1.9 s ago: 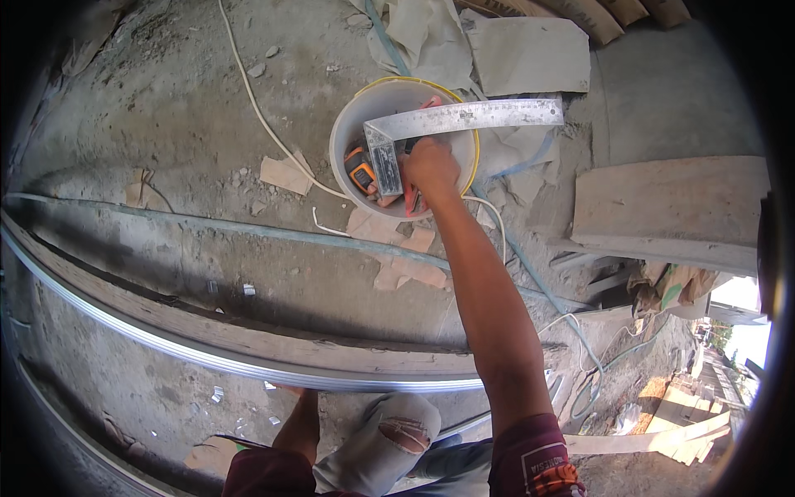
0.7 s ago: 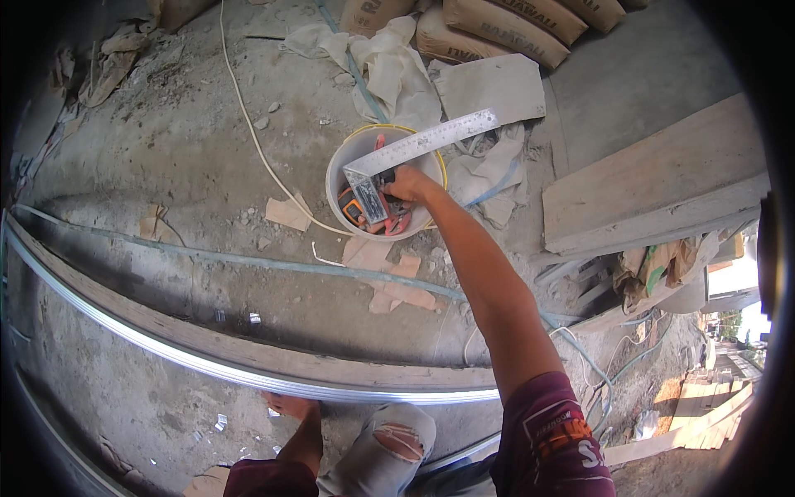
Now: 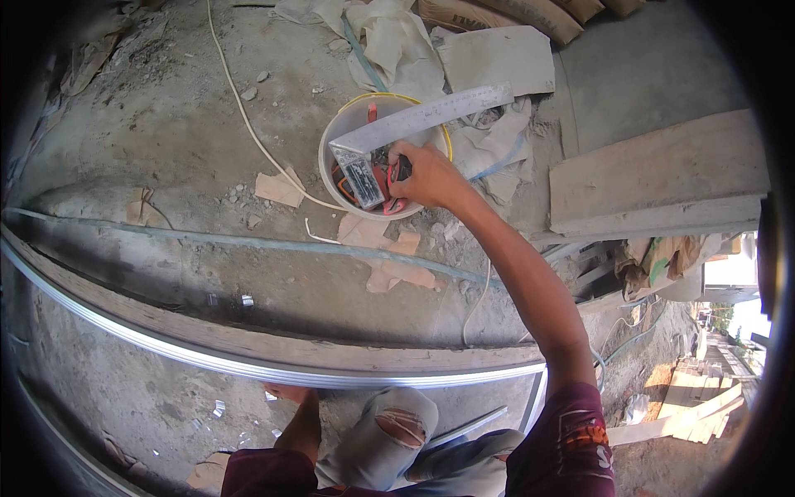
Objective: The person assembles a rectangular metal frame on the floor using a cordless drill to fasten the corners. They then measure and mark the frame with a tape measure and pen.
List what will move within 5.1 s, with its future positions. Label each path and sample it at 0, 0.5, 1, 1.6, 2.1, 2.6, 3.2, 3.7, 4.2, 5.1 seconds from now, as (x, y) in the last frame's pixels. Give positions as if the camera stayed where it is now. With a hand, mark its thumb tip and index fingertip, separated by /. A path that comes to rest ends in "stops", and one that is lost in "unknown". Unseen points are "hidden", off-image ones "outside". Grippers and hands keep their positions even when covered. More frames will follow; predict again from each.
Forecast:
red and black tape measure: (400, 169) (413, 323) (401, 329) (401, 329) (401, 329) (401, 329) (401, 329) (396, 310) (542, 383) (529, 407)
blue marker pen: hidden hidden hidden hidden (356, 189) (536, 306) (511, 441) (516, 428) (522, 412) (545, 419)
steel try square: (407, 122) (407, 122) (418, 124) (440, 116) (429, 114) (487, 127) stops
left hand: (294, 360)/(265, 366) (285, 368)/(275, 364) (289, 365)/(268, 369) (292, 365)/(265, 370) (296, 361)/(266, 367) (270, 346)/(248, 347) (419, 353)/(413, 338) (402, 314)/(376, 289) (536, 384)/(526, 350) (531, 389)/(523, 398)
right hand: (404, 195)/(407, 163) (416, 326)/(407, 313) (370, 198)/(368, 193) (371, 208)/(368, 202) (356, 173)/(351, 169) (584, 274)/(557, 262) (506, 440)/(504, 437) (505, 438)/(502, 435) (533, 400)/(517, 391) (544, 422)/(547, 400)

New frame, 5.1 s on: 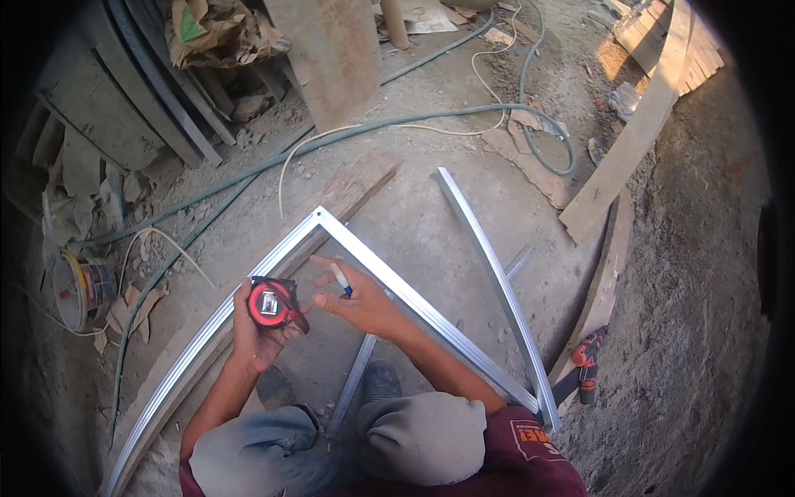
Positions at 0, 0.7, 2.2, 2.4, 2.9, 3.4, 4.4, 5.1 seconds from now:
red and black tape measure: (271, 303) (297, 318) (269, 353) (264, 347) (250, 319) (253, 294) (258, 289) (258, 288)
blue marker pen: (343, 281) (318, 293) (343, 277) (350, 275) (398, 246) (397, 189) (384, 217) (388, 345)
left hand: (251, 282)/(292, 289) (322, 338)/(296, 273) (218, 343)/(229, 318) (225, 341)/(237, 317) (247, 318)/(255, 298) (254, 300)/(262, 282) (257, 297)/(262, 281) (259, 296)/(262, 282)
right hand: (311, 297)/(316, 257) (288, 295)/(298, 288) (320, 252)/(323, 265) (328, 249)/(331, 262) (388, 225)/(387, 216) (379, 200)/(367, 199) (387, 213)/(358, 225) (362, 389)/(342, 369)

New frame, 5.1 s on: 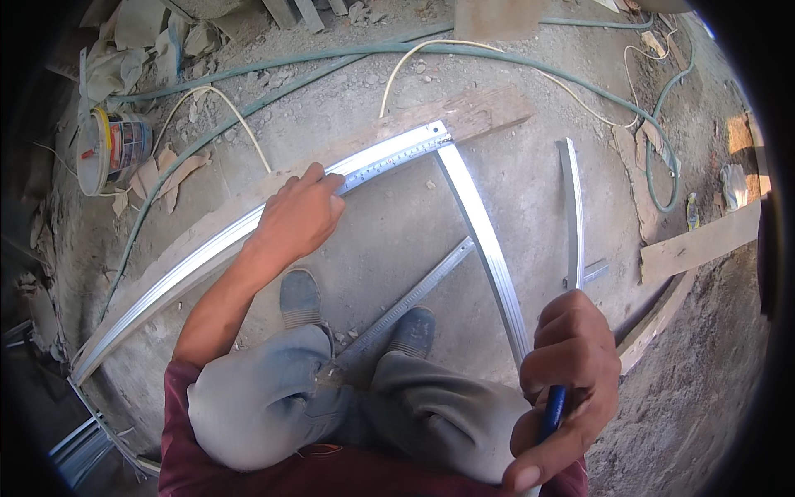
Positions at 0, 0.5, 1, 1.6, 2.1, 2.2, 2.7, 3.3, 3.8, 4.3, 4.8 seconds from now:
red and black tape measure: (330, 193) (326, 191) (332, 191) (332, 194) (333, 190) (334, 190) (334, 192) (339, 200) (341, 220) (347, 233) (346, 259)
blue marker pen: (551, 416) (578, 427) (536, 163) (441, 126) (431, 123) (431, 123) (429, 124) (428, 121) (428, 124) (448, 119) (593, 278)
left hand: (329, 201)/(335, 183) (325, 197)/(332, 181) (330, 199)/(336, 183) (326, 201)/(335, 183) (325, 203)/(336, 182) (326, 203)/(336, 183) (326, 204)/(336, 184) (339, 221)/(348, 192) (338, 235)/(354, 210) (336, 253)/(363, 227) (335, 282)/(362, 257)
right hand: (484, 446)/(485, 431) (537, 382)/(526, 435) (540, 148)/(518, 126) (409, 139)/(412, 138) (410, 150)/(410, 146) (409, 150)/(410, 146) (410, 149)/(409, 145) (410, 150)/(410, 145) (410, 151)/(411, 145) (430, 139)/(427, 136) (582, 279)/(587, 279)

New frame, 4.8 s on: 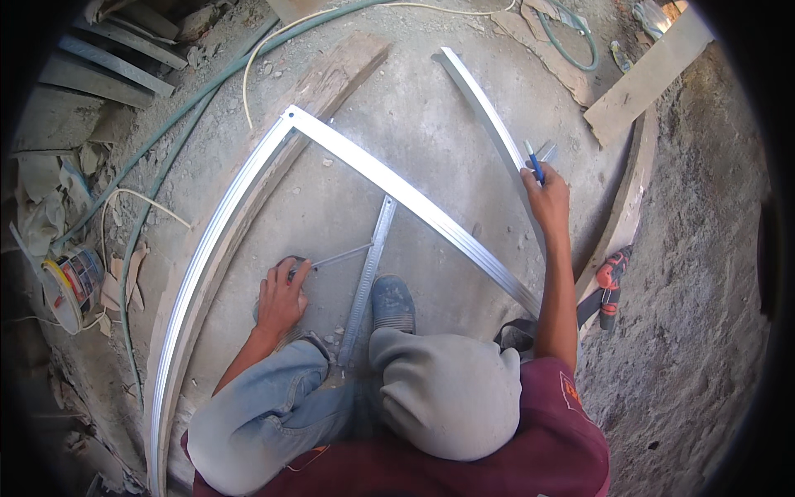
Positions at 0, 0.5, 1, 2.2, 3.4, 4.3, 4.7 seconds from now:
red and black tape measure: (292, 270) (285, 267) (273, 277) (286, 287) stops
blue marker pen: (535, 163) (359, 230) (325, 217) (287, 129) (298, 82) (326, 73) (299, 206)
short gray metal channel: (368, 280) (367, 279) (317, 270) (287, 248) (298, 226) (230, 193) (170, 153)
left hand: (297, 294)/(305, 260) (299, 288)/(304, 261) (307, 284)/(303, 255) (279, 261)/(296, 222) (290, 253)/(295, 211) (250, 235)/(233, 206) (202, 172)/(190, 138)
right hand: (524, 170)/(531, 167) (364, 239)/(386, 210) (301, 240)/(307, 201) (245, 175)/(257, 157) (255, 113)/(269, 123) (279, 113)/(301, 89) (275, 228)/(283, 191)

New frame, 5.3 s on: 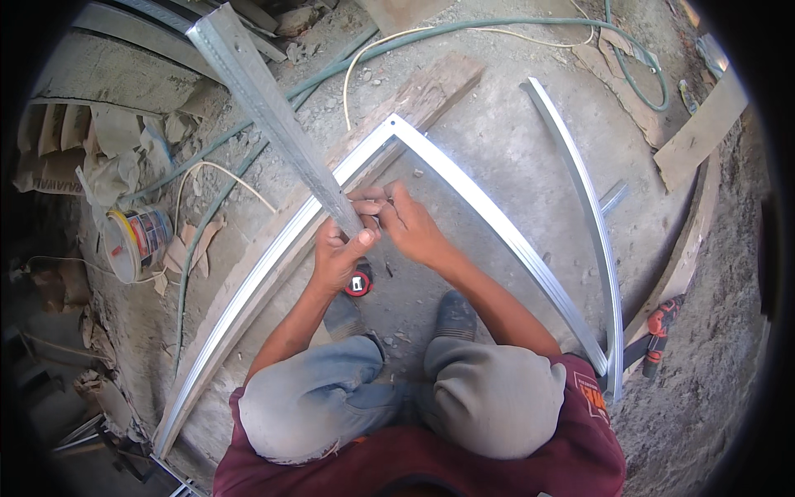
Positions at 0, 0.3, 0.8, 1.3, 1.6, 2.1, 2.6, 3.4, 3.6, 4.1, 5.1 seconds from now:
blue marker pen: (376, 209) (339, 178) (281, 134) (289, 192) (283, 190) (290, 175) (318, 188) (320, 190) (330, 178) (319, 156) (306, 176)
short gray metal channel: (292, 137) (270, 142) (472, 19) (565, 229) (508, 267) (517, 260) (464, 258) (464, 241) (508, 162) (383, 47) (239, 247)
left hand: (369, 232)/(373, 205) (331, 191)/(324, 168) (278, 144)/(270, 116) (271, 177)/(258, 168) (259, 187)/(265, 179) (289, 178)/(292, 164) (338, 181)/(339, 168) (345, 182)/(342, 166) (344, 175)/(343, 160) (327, 153)/(332, 147) (310, 178)/(308, 171)
right hand: (379, 203)/(384, 200) (375, 253)/(381, 230) (389, 182)/(400, 179) (399, 185)/(402, 172) (392, 189)/(395, 180) (387, 189)/(393, 181) (384, 195)/(389, 181) (386, 204)/(387, 178) (389, 187)/(385, 172) (379, 176)/(386, 168) (367, 197)/(375, 180)

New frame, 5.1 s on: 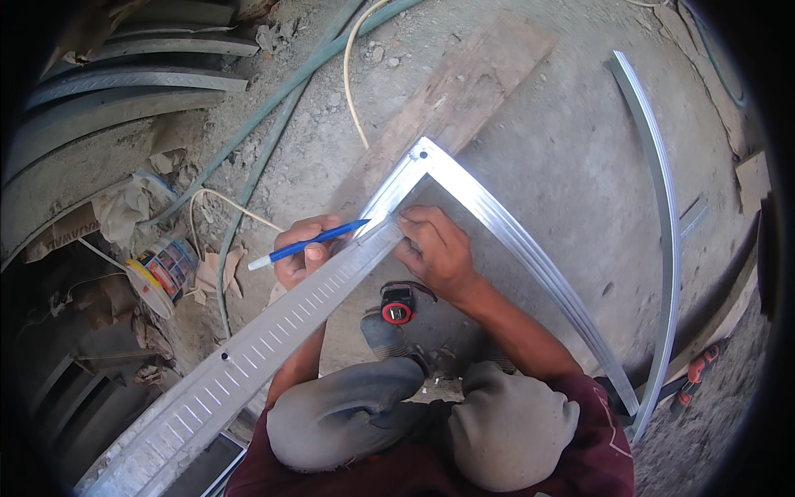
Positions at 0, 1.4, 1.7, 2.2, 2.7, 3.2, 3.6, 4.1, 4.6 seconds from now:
blue marker pen: (311, 244) (269, 249) (283, 239) (333, 211) (335, 214) (335, 214) (330, 215) (333, 216) (326, 215)
short gray metal channel: (255, 352) (196, 238) (194, 228) (327, 56) (309, 74) (303, 78) (297, 81) (289, 92) (200, 109)
left hand: (314, 251)/(313, 229) (310, 230)/(306, 211) (315, 227)/(312, 207) (343, 215)/(347, 201) (348, 216)/(352, 202) (346, 217)/(353, 203) (342, 216)/(348, 203) (343, 218)/(351, 204) (338, 215)/(340, 200)
right hand: (398, 242)/(405, 226) (397, 228)/(407, 218) (399, 227)/(408, 218) (406, 211)/(413, 204) stops

